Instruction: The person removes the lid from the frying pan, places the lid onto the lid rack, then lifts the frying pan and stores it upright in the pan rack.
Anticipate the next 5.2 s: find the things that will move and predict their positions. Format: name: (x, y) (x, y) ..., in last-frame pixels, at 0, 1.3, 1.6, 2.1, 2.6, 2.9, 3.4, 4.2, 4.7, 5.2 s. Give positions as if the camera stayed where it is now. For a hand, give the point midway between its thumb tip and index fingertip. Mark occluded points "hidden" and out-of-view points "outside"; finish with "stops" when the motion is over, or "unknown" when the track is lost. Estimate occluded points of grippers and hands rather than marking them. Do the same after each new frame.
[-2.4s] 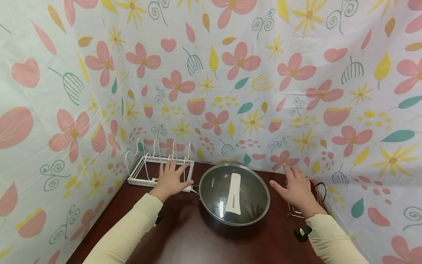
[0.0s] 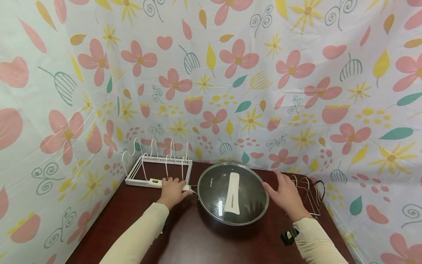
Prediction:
right hand: (276, 177) (272, 174) (267, 175) (262, 178) (255, 179) (251, 179) (249, 180) (243, 182) (241, 182) (238, 184)

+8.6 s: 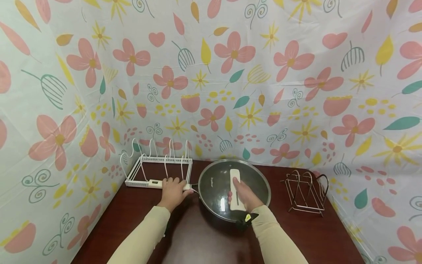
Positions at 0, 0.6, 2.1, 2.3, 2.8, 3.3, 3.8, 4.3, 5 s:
glass lid with white handle: (235, 189) (235, 187) (234, 187) (235, 186) (234, 186) (234, 186) (234, 184) (237, 183) (242, 182)
right hand: (238, 181) (238, 178) (239, 178) (238, 178) (238, 178) (238, 177) (239, 175) (241, 174) (246, 172)

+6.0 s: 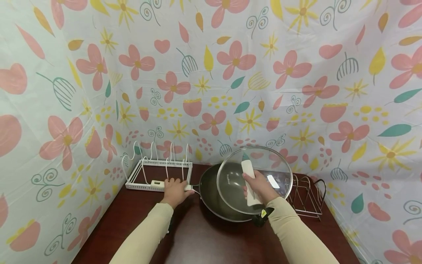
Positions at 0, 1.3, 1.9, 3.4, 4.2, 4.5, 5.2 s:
glass lid with white handle: (255, 180) (266, 172) (269, 169) (282, 161) (295, 155) (299, 153) (313, 149)
right hand: (251, 174) (257, 169) (260, 170) (272, 161) (282, 157) (286, 154) (298, 151)

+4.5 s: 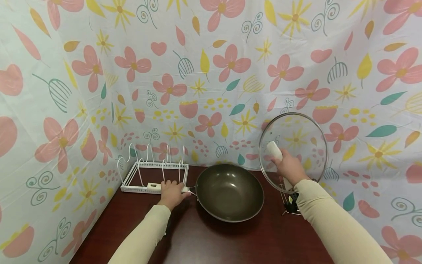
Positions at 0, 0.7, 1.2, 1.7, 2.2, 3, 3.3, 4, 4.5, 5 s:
glass lid with white handle: (293, 153) (306, 149) (314, 147) (322, 147) (327, 150) (324, 156) (322, 160) (317, 166) (317, 169) (319, 173)
right hand: (281, 154) (292, 151) (300, 150) (306, 151) (310, 153) (309, 158) (307, 162) (304, 167) (304, 170) (306, 174)

